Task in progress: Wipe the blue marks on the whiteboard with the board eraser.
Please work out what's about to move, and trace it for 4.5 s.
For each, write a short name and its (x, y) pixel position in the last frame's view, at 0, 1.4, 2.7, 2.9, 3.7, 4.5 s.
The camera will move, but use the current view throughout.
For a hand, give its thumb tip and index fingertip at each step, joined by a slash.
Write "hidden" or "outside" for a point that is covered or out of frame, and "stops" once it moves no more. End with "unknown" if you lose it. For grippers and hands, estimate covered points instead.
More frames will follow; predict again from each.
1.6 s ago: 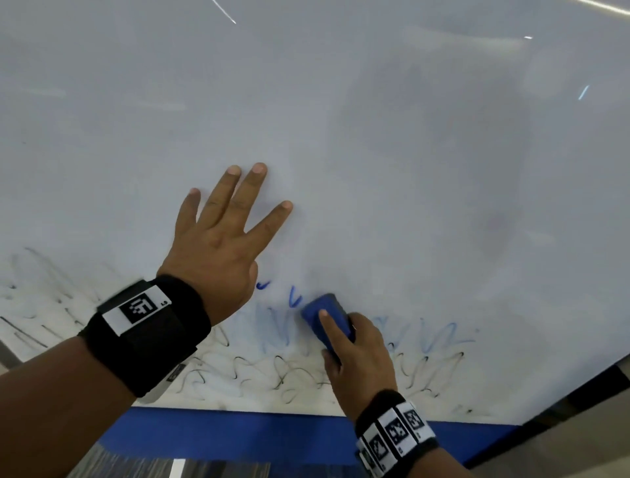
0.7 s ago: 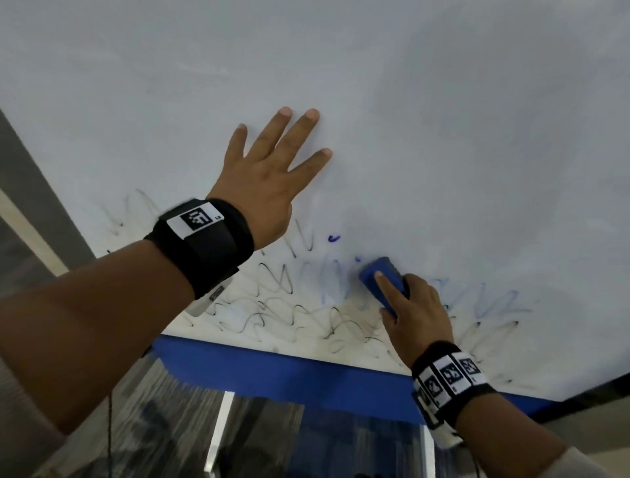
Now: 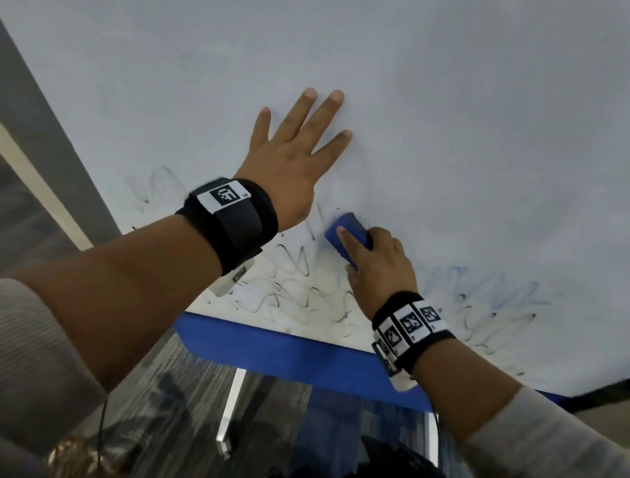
blue board eraser: (351, 241) (357, 250) (357, 261) (300, 237) (269, 228) (198, 187)
left hand: (289, 179)/(342, 128) (243, 168)/(298, 128) (207, 176)/(258, 134) (211, 180)/(260, 137) (231, 224)/(229, 213) (206, 209)/(171, 165)
right hand: (355, 269)/(345, 231) (356, 259)/(371, 248) (360, 271)/(371, 267) (304, 249)/(315, 242) (273, 238)/(286, 234) (258, 298)/(262, 270)

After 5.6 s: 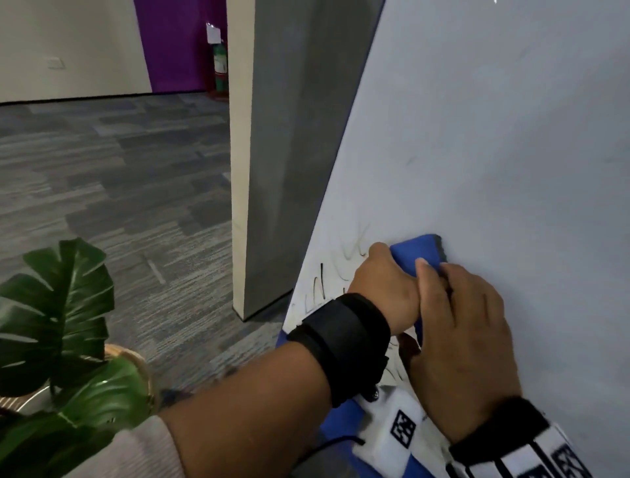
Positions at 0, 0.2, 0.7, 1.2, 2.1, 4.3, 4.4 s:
blue board eraser: (421, 271) (422, 265) (337, 227) (342, 252) (347, 257) hidden hidden
left hand: (431, 271)/(401, 266) (432, 270)/(410, 277) (329, 170)/(324, 150) (345, 167)/(351, 170) (342, 174)/(331, 171) unknown
right hand: (413, 338)/(428, 267) (426, 328)/(426, 267) (352, 259)/(344, 229) (340, 295)/(338, 248) (337, 291)/(340, 245) unknown

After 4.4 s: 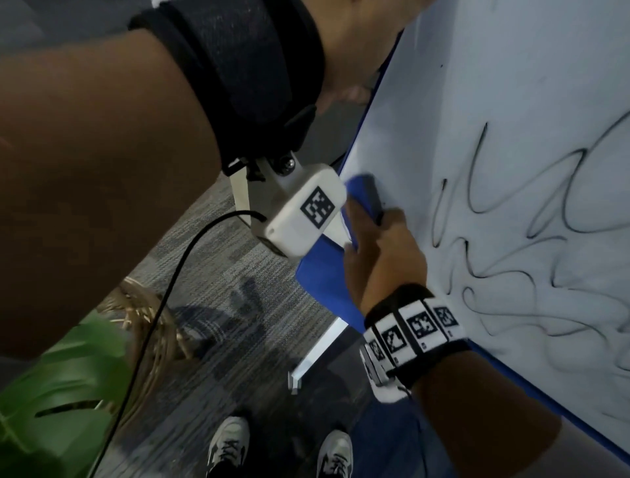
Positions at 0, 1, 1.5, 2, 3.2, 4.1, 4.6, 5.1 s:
blue board eraser: hidden hidden hidden (417, 184) (422, 275) (397, 240) (453, 251) (418, 295)

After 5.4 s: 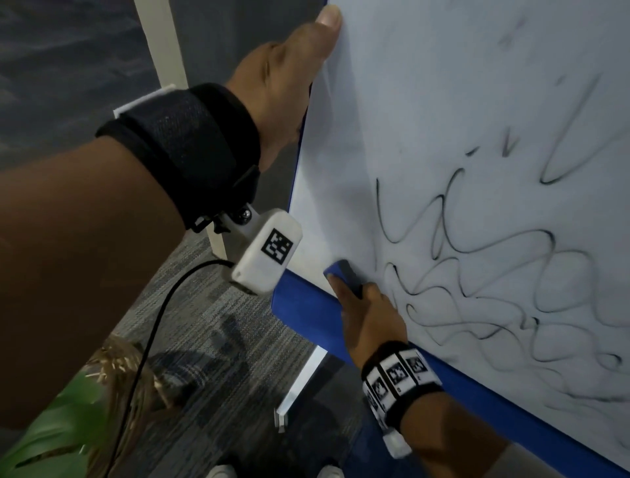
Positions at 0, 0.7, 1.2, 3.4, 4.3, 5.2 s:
blue board eraser: (345, 282) (394, 208) (421, 173) hidden (386, 279) (409, 294)
left hand: (339, 4)/(330, 74) outside outside unknown
right hand: (324, 319)/(332, 298) (370, 248)/(385, 175) (411, 198)/(447, 120) unknown

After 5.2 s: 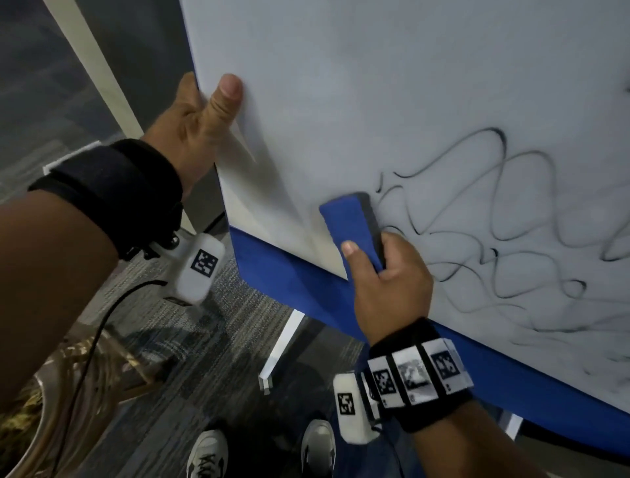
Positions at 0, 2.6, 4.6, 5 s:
blue board eraser: (354, 238) (495, 190) outside hidden
right hand: (353, 247)/(372, 274) (490, 184)/(518, 240) outside unknown

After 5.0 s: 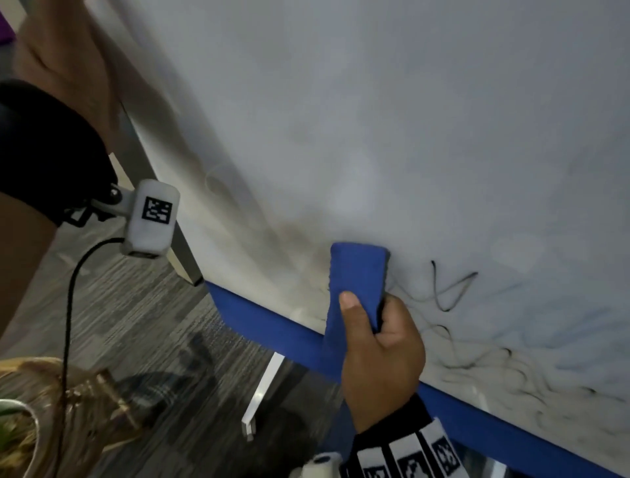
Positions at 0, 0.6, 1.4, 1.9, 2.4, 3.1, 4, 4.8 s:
blue board eraser: hidden hidden (319, 320) (317, 318) (323, 332) (350, 326) (332, 338) (377, 335)

